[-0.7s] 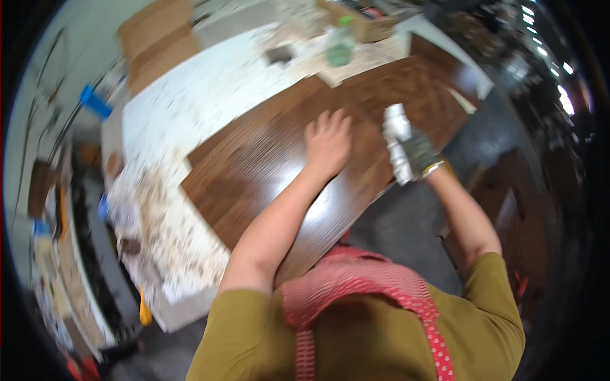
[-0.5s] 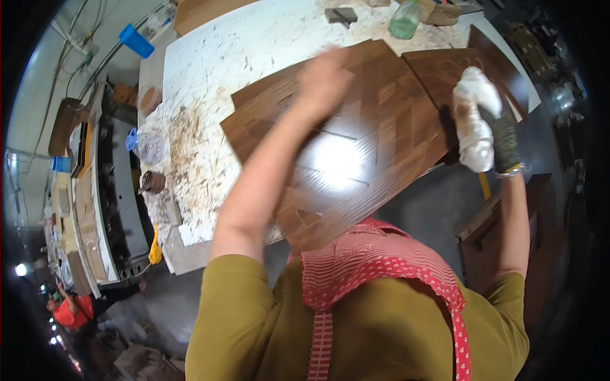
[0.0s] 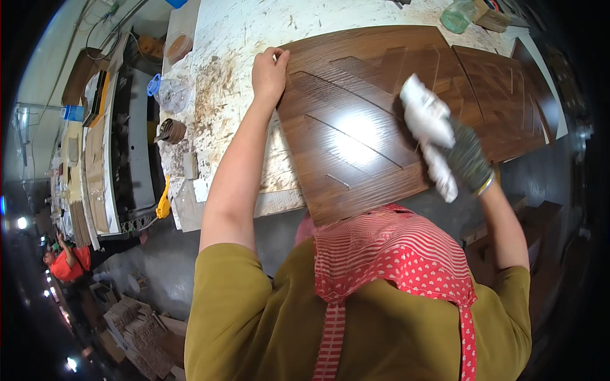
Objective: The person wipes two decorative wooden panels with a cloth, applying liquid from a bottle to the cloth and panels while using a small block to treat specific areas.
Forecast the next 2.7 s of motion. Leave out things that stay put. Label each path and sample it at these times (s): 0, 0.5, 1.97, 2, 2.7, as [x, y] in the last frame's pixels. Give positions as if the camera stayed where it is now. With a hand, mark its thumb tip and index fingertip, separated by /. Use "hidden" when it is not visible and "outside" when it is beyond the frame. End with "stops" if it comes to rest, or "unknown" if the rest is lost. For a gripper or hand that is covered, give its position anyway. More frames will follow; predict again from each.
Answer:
white cloth: [428, 124] [297, 79] [389, 153] [406, 146] [499, 116]
brown decorative wooden panel: [362, 116] [374, 115] [389, 107] [387, 107] [390, 101]
left hand: [287, 54]/[279, 55] [265, 47]/[275, 47] [377, 108]/[381, 80] [383, 120]/[391, 93] [407, 141]/[410, 104]
right hand: [437, 141]/[433, 123] [305, 99]/[300, 82] [418, 159]/[424, 130] [411, 163]/[419, 134] [498, 112]/[499, 106]

